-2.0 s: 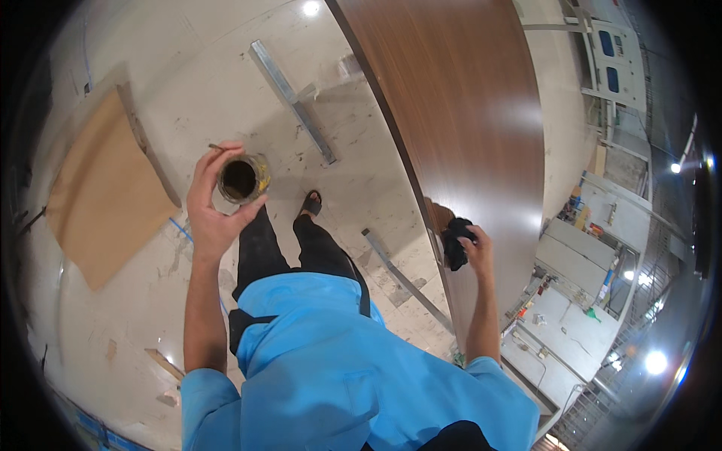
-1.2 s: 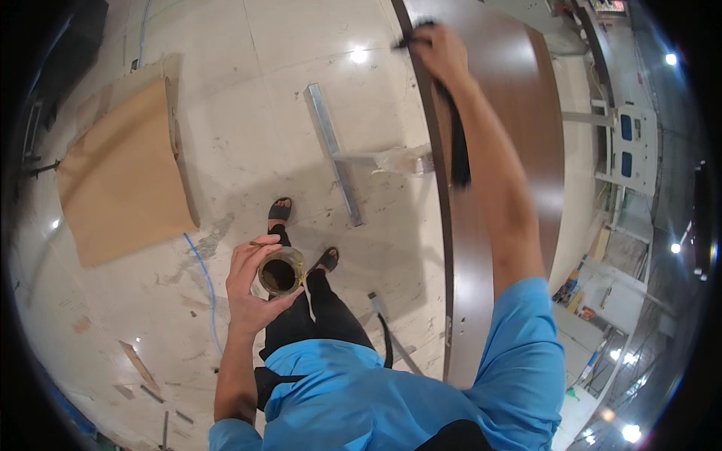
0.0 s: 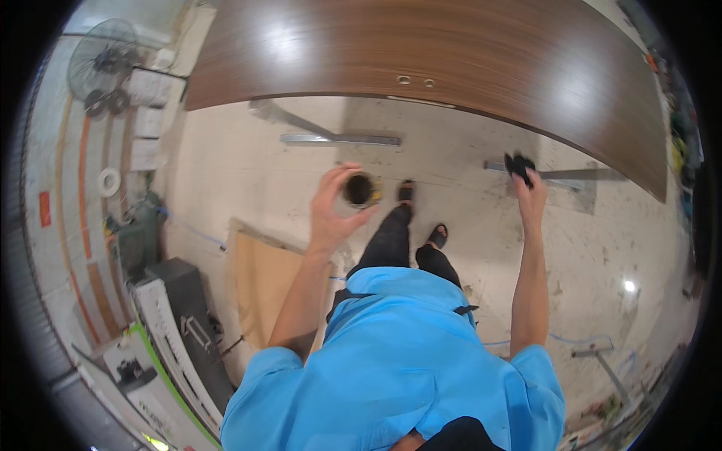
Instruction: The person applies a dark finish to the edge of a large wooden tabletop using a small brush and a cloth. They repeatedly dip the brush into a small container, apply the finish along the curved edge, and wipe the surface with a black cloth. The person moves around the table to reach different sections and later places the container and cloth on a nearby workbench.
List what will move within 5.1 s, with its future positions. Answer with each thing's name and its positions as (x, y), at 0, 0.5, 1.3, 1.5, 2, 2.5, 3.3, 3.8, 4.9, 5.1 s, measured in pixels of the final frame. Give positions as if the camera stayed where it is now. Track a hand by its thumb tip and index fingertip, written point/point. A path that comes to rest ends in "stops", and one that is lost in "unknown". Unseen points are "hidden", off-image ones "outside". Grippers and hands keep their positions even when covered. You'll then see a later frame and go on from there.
small glass jar of dark finish: (361, 189) (511, 161) (649, 275) (655, 289) (663, 328) (672, 334) hidden hidden (608, 437) (593, 440)
small thin brush: (341, 165) (531, 215) (644, 263) (657, 270) (667, 317) (675, 326) hidden hidden (604, 430) (593, 438)
black wiping cloth: (519, 168) (577, 193) (512, 354) (557, 347) (508, 356) (622, 380) (619, 434) (584, 447) outside outside
left hand: (371, 205)/(357, 171) (504, 190)/(512, 151) (630, 277)/(643, 260) (643, 283)/(655, 278) (657, 321)/(663, 321) (667, 331)/(672, 328) unknown
right hand: (517, 177)/(521, 172) (606, 209)/(610, 208) (526, 360)/(522, 362) (545, 367)/(542, 368) (508, 346)/(503, 345) (623, 380)/(622, 379) unknown

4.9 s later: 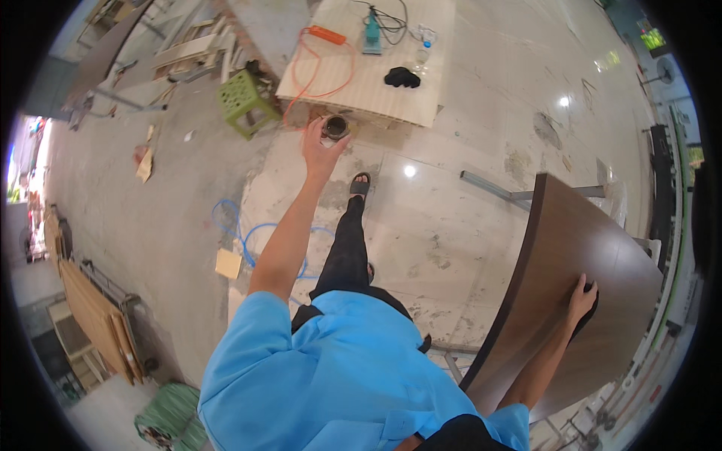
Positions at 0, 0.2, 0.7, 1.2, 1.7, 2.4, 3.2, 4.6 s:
small glass jar of dark finish: (334, 129) (371, 93) (389, 93) (397, 96) stops
small thin brush: (343, 142) (359, 89) (380, 91) hidden hidden hidden hidden hidden
black wiping cloth: (588, 306) (590, 315) (589, 319) (588, 323) (587, 302) hidden hidden hidden
left hand: (348, 138)/(329, 120) (379, 106)/(366, 91) (392, 106)/(384, 92) (380, 100)/(366, 95) (402, 103)/(399, 106) (496, 76)/(493, 80) (474, 2)/(472, 6) outside
right hand: (584, 275)/(596, 280) (589, 288)/(594, 293) (579, 318)/(596, 315) (586, 317)/(591, 325) (587, 298)/(594, 316) (643, 244)/(645, 253) (582, 67)/(579, 70) outside

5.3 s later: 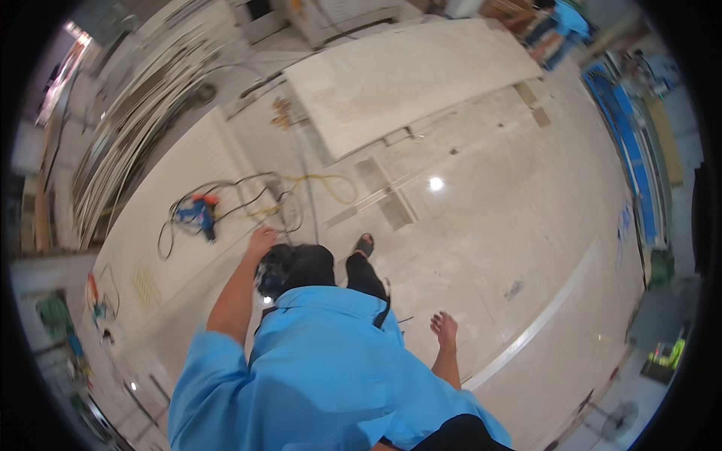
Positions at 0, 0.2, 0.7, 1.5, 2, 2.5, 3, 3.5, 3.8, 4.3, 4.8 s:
large pale door panel: (408, 81) (408, 81) (408, 81) (408, 81) (408, 81) (330, 113) (355, 101) (432, 89) (468, 108) (521, 142) (522, 183)
left hand: (275, 232)/(276, 231) (262, 218)/(262, 216) (265, 157)/(265, 161) (254, 90)/(253, 95) (285, 86)/(284, 91) (284, 80)/(284, 89) (284, 66)/(285, 74) (297, 34)/(300, 44) (334, 25)/(333, 37) (390, 83)/(395, 97) (420, 180)/(416, 185)
right hand: (442, 313)/(438, 313) (455, 273)/(450, 273) (429, 261)/(425, 263) (345, 164)/(339, 166) (332, 157)/(322, 162) (329, 149)/(324, 151) (326, 140)/(330, 145) (358, 151)/(360, 155) (415, 190)/(413, 192) (469, 257)/(466, 250) (458, 286)/(447, 280)

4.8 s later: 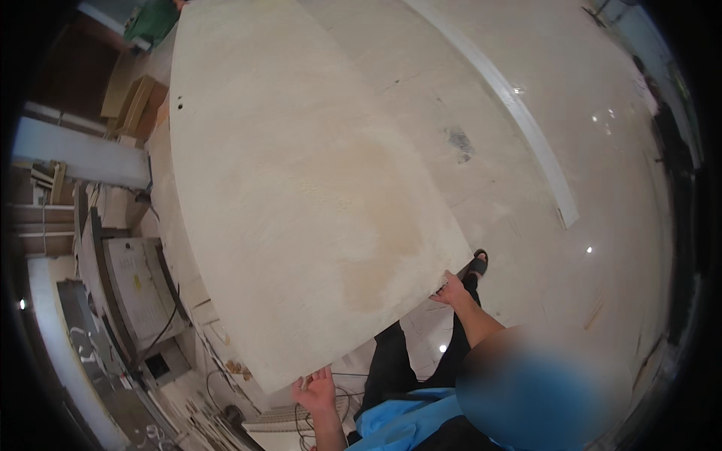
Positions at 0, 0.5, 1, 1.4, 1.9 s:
large pale door panel: (305, 192) (369, 208) (434, 164) (417, 166) (421, 191)
left hand: (297, 374)/(306, 361) (376, 363)/(358, 352) (422, 341)/(403, 333) (478, 312)/(455, 304) (481, 305)/(472, 296)
right hand: (442, 266)/(433, 271) (436, 259)/(424, 269) (440, 283)/(439, 290) (450, 262)/(434, 272) (461, 257)/(448, 268)

